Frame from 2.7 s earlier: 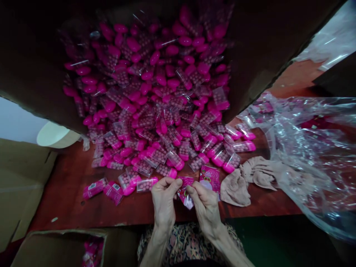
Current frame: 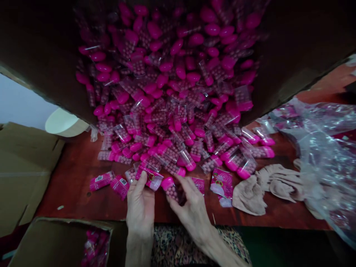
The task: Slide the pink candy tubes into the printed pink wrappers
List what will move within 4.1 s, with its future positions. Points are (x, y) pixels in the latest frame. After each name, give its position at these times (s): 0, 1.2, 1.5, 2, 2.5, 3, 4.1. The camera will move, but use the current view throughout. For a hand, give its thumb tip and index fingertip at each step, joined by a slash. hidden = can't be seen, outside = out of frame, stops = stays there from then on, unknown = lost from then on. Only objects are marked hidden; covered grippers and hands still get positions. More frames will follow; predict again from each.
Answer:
printed pink wrapper: (149, 178) (162, 173) (166, 174) (167, 171) (172, 169) (176, 169) (165, 168)
clear candy tube with pink cap: (171, 190) (184, 187) (182, 187) (181, 187) (186, 184) (187, 189) (183, 185)
left hand: (145, 170)/(143, 165) (157, 166)/(158, 169) (160, 165)/(161, 167) (169, 166)/(167, 169) (182, 172)/(183, 167) (186, 178)/(189, 175) (176, 177)/(180, 178)
right hand: (173, 192)/(172, 174) (179, 189)/(183, 187) (177, 189)/(181, 188) (176, 189)/(178, 184) (182, 188)/(181, 181) (182, 195)/(185, 182) (180, 193)/(177, 195)

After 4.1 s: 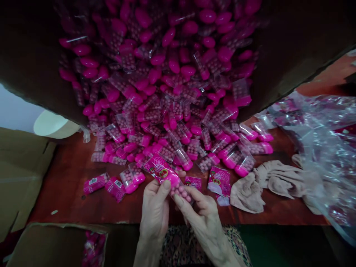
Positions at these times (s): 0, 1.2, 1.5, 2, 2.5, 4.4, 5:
printed pink wrapper: (160, 170) (164, 168) (164, 169) (162, 169) (171, 159) (72, 207) (130, 188)
clear candy tube with pink cap: (178, 187) (176, 186) (176, 186) (176, 186) (178, 180) (79, 208) (133, 194)
beige cloth rag: (263, 184) (263, 184) (263, 184) (263, 184) hidden (267, 180) (269, 179)
left hand: (170, 179)/(175, 180) (169, 179)/(178, 180) (170, 180)/(177, 187) (167, 178)/(174, 182) (172, 168)/(179, 175) (81, 207)/(99, 204) (129, 195)/(119, 180)
right hand: (176, 196)/(173, 197) (173, 192)/(170, 193) (175, 193)/(171, 190) (172, 190)/(169, 198) (174, 194)/(173, 187) (241, 188)/(241, 183) (237, 184)/(240, 179)

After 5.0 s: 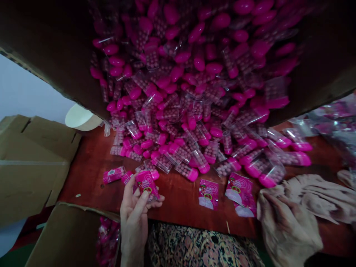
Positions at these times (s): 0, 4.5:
printed pink wrapper: (146, 184) (107, 193)
clear candy tube with pink cap: (149, 191) (108, 194)
beige cloth rag: (309, 196) (324, 200)
left hand: (146, 191)/(136, 175) (333, 241)/(310, 215)
right hand: (261, 196)/(265, 191) (337, 201)/(337, 188)

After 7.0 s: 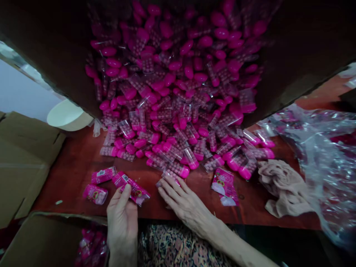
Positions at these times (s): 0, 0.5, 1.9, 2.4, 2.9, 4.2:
printed pink wrapper: (135, 191) (161, 185) (180, 173) (185, 172) (193, 167) (193, 160)
clear candy tube with pink cap: (169, 180) (191, 180) (204, 188) (201, 193) (198, 189) (201, 186)
left hand: (130, 182)/(128, 184) (157, 176)/(156, 175) (171, 164)/(176, 159) (177, 162)/(184, 159) (194, 163)/(193, 161) (201, 167)/(200, 165)
right hand: (174, 201)/(158, 189) (207, 185)/(194, 174) (200, 186)/(202, 171) (198, 193)/(200, 169) (201, 192)/(210, 167) (204, 193)/(207, 172)

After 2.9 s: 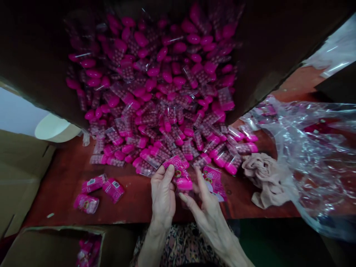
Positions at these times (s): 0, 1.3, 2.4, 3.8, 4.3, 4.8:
printed pink wrapper: (177, 168) (177, 161) (177, 167) (171, 171) (172, 171) (173, 174)
left hand: (175, 164)/(175, 162) (182, 167)/(183, 165) (180, 175)/(186, 176) (172, 177)/(182, 176) (175, 178)/(184, 176) (178, 180)/(187, 178)
right hand: (185, 191)/(195, 166) (186, 192)/(191, 172) (185, 191)/(181, 188) (181, 193)/(175, 190) (179, 193)/(174, 189) (177, 199)/(176, 196)

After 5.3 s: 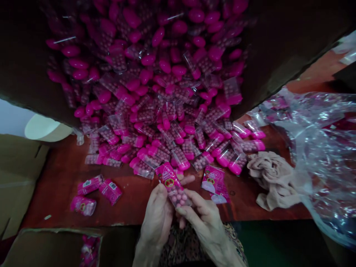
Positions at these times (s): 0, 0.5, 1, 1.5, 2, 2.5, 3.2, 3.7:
printed pink wrapper: (168, 179) (168, 181) (166, 181) (167, 181) (167, 180) (166, 182) (164, 189) (167, 189)
clear candy tube with pink cap: (177, 197) (177, 196) (176, 194) (178, 195) (174, 198) (173, 196) (169, 202) (173, 202)
left hand: (167, 180)/(183, 178) (173, 182)/(182, 180) (172, 183)/(181, 175) (169, 183)/(177, 176) (165, 178)/(182, 179) (169, 182)/(180, 180) (162, 183)/(171, 182) (165, 188)/(175, 186)
right hand: (177, 204)/(172, 197) (178, 205)/(171, 197) (179, 202)/(173, 191) (176, 201)/(170, 197) (169, 210)/(169, 200) (168, 204)/(168, 202) (169, 219)/(163, 197) (174, 214)/(167, 219)

